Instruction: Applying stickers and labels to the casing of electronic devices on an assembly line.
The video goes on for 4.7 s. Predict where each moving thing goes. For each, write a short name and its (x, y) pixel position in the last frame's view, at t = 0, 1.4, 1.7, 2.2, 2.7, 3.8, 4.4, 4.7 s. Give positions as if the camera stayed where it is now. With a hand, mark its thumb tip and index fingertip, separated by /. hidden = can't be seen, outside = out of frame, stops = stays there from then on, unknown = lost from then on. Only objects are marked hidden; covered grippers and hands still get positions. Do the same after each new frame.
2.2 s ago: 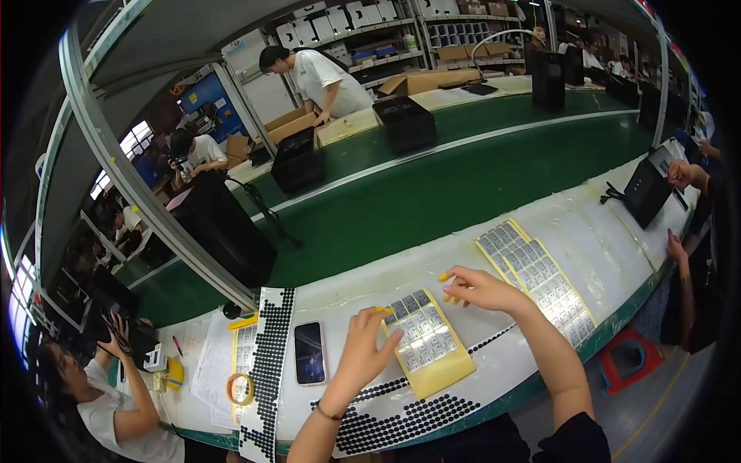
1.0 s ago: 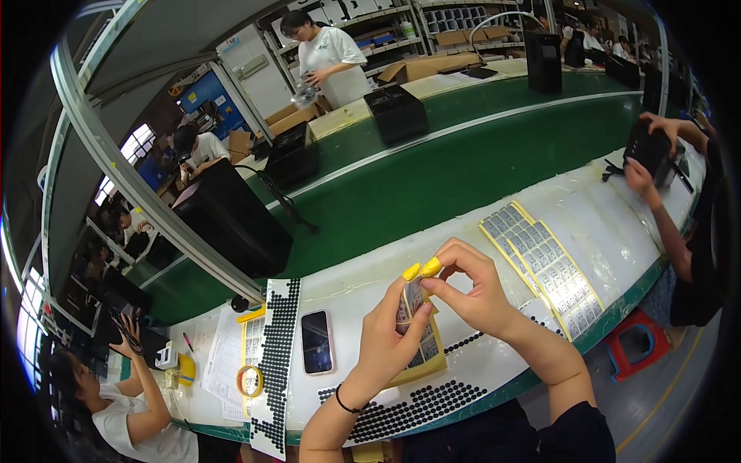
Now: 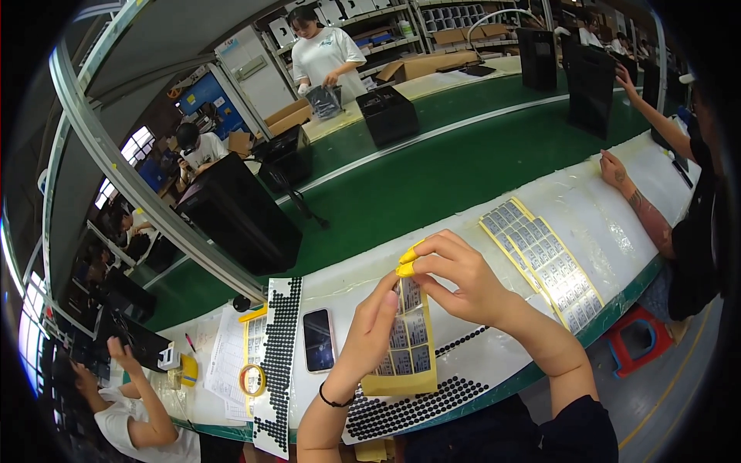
yellow sheet of silver labels: (403, 336) (363, 334) stops
black box-shaped appliance: (240, 218) (240, 218) (253, 199) (259, 197) (251, 185) (282, 210) (440, 251) (439, 274)
silver product label: (409, 292) (447, 264) (444, 242) (411, 190) (354, 183) (391, 149) (418, 111) (402, 123)
left hand: (402, 297)/(401, 271) (313, 245)/(302, 237) (212, 182)/(202, 209) (204, 183)/(199, 193) (203, 194)/(196, 197) (275, 270)/(254, 232) (436, 337)/(404, 283) (431, 418)/(302, 344)
right hand: (420, 281)/(412, 273) (450, 254)/(448, 236) (446, 233)/(443, 225) (426, 189)/(426, 182) (348, 170)/(369, 179) (428, 141)/(405, 145) (484, 143)/(453, 118) (453, 140)/(448, 115)

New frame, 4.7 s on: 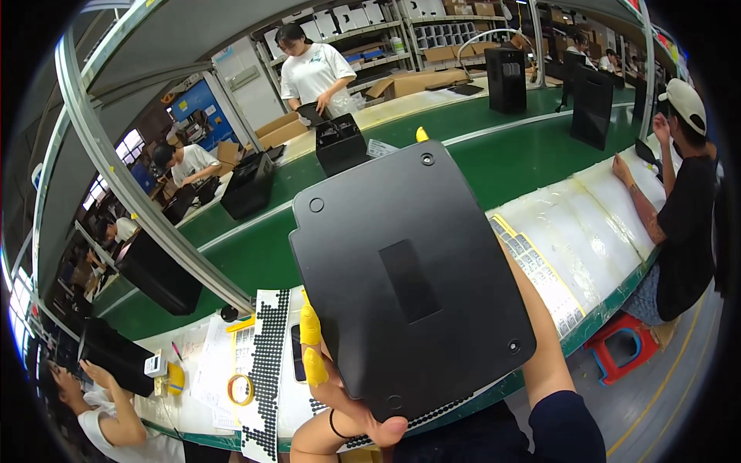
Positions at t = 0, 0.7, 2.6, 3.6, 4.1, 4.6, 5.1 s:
black box-shaped appliance: (411, 284) (397, 294) (400, 297) (410, 329) (409, 307) (405, 298) (383, 238)
silver product label: (381, 149) (412, 291) (405, 308) (422, 334) (419, 322) (410, 297) (341, 178)
left hand: (413, 419)/(293, 352) (412, 420)/(300, 354) (383, 417)/(290, 349) (386, 416)/(308, 354) (392, 427)/(319, 371) (417, 411)/(330, 365) (329, 230)/(298, 197)
right hand: (427, 165)/(424, 141) (404, 282)/(366, 217) (396, 297)/(356, 256) (417, 353)/(374, 240) (453, 344)/(396, 225) (436, 315)/(394, 182) (480, 305)/(482, 283)

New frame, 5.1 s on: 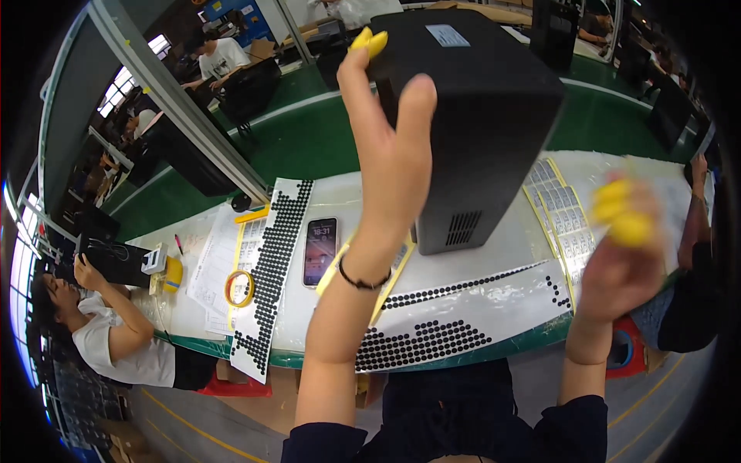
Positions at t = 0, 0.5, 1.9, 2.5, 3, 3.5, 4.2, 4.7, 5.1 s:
black box-shaped appliance: (469, 127) (466, 92) stops
small round black rubber pad: hidden hidden (414, 309) (397, 207) (419, 62) (429, 56) (441, 66) hidden hidden
small round black rubber pad: hidden hidden hidden hidden (567, 69) (567, 89) (580, 102) (516, 13) (464, 15)
left hand: (427, 83)/(386, 43) (420, 293)/(424, 283) (408, 314)/(401, 311) (376, 214)/(362, 201) (383, 75)/(364, 60) (392, 72)/(380, 57) (398, 85)/(399, 76) (394, 137)/(397, 101) (402, 137)/(398, 110)
right hand: (587, 239)/(607, 211) (445, 331)/(439, 322) (546, 74)/(554, 63) (556, 60)/(548, 51) (578, 83)/(576, 71) (544, 115)/(557, 91) (551, 117)/(560, 107) (528, 22)/(532, 16) (467, 14)/(472, 19)

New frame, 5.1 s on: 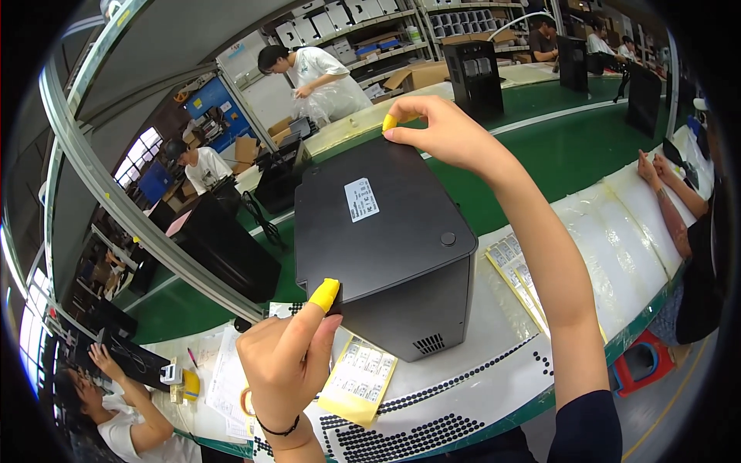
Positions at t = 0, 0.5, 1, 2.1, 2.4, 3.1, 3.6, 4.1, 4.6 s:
black box-shaped appliance: (387, 249) (387, 249) (387, 249) (387, 249) (387, 249) (373, 205) (371, 162) (378, 164) (428, 139)
black box-shaped appliance: (227, 250) (227, 250) (227, 250) (227, 250) (227, 250) (227, 250) (227, 250) (246, 232) (252, 229)
silver product label: (361, 199) (361, 199) (361, 199) (361, 199) (361, 199) (337, 147) (358, 116) (365, 103) (366, 104)
small round black rubber pad: hidden hidden (326, 285) (326, 285) (326, 285) (303, 204) hidden hidden hidden
small round black rubber pad: hidden hidden (294, 193) (300, 172) hidden hidden hidden hidden hidden
left hand: (333, 317)/(321, 300) (335, 317)/(322, 301) (297, 199)/(258, 156) (297, 182)/(295, 157) (247, 197)/(259, 172) (439, 282)/(456, 263) (409, 248)/(428, 233) (200, 207)/(195, 239) (196, 215)/(188, 224)
right hand: (387, 135)/(396, 133) (398, 138)/(405, 136) (383, 136)/(371, 133) (382, 136)/(370, 130) (438, 149)/(432, 133) (378, 191)/(387, 130) (391, 148)/(399, 114) (396, 113)/(415, 98) (345, 201)/(348, 199)

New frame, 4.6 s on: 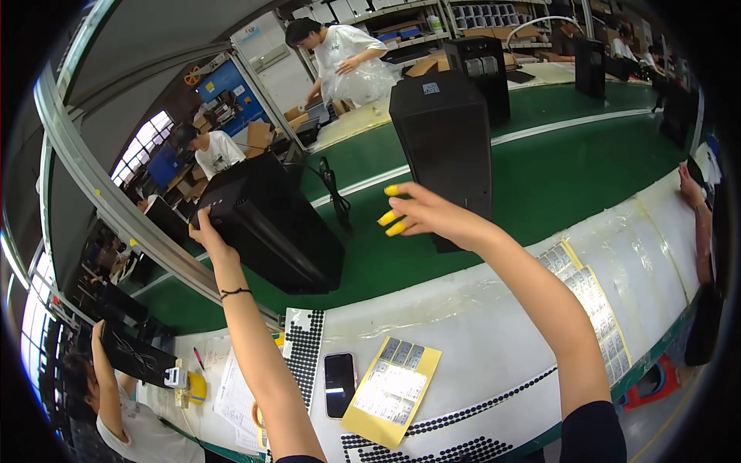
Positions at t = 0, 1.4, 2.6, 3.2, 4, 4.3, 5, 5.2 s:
yellow sheet of silver labels: (391, 391) (391, 391) (382, 394) (435, 459) (391, 444) (429, 445) (378, 370) (386, 355)
black box-shaped appliance: (273, 227) (494, 317) (511, 361) stops
left hand: (207, 206)/(198, 216) (477, 377)/(385, 299) (370, 379)/(349, 349) outside/(410, 460) (427, 457)/(432, 451) (428, 455)/(435, 447) (338, 342)/(339, 342) (346, 310)/(339, 303)
right hand: (392, 203)/(390, 198) (494, 265)/(492, 246) (579, 329)/(569, 314) outside (459, 460)/outside (457, 460)/outside outside (567, 456)/(589, 461)

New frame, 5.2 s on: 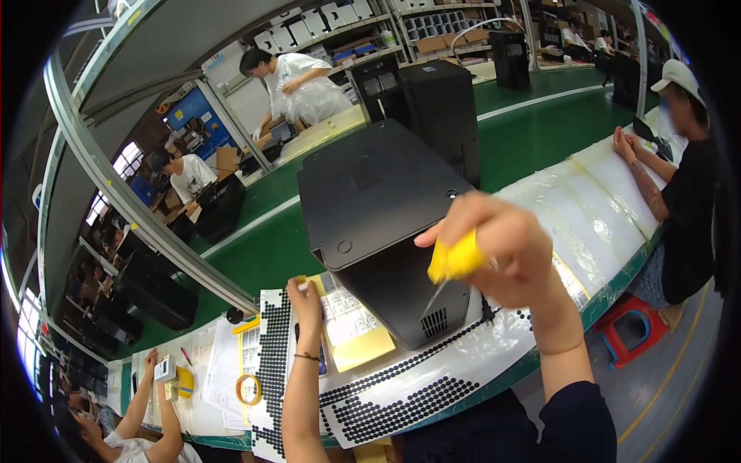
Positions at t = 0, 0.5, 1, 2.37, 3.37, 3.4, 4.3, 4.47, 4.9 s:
black box-shaped appliance: (391, 231) (392, 239) (415, 293) (432, 292) (395, 241) (396, 241) (402, 239) stops
silver product label: (435, 297) (396, 155) (422, 253) (449, 292) (358, 152) (359, 147) (365, 139) stops
left hand: (311, 284)/(305, 280) (344, 238)/(293, 197) (397, 403)/(308, 327) (430, 426)/(301, 365) (331, 253)/(299, 199) (319, 239)/(298, 192) (432, 402)/(437, 376) (431, 397)/(436, 373) (437, 387)/(431, 369)
right hand: (446, 277)/(459, 267) (372, 133)/(351, 106) (385, 245)/(345, 175) (421, 282)/(378, 222) (518, 283)/(515, 275) (500, 321)/(493, 317) (456, 387)/(448, 378) (454, 385)/(448, 379) (501, 225)/(516, 206)

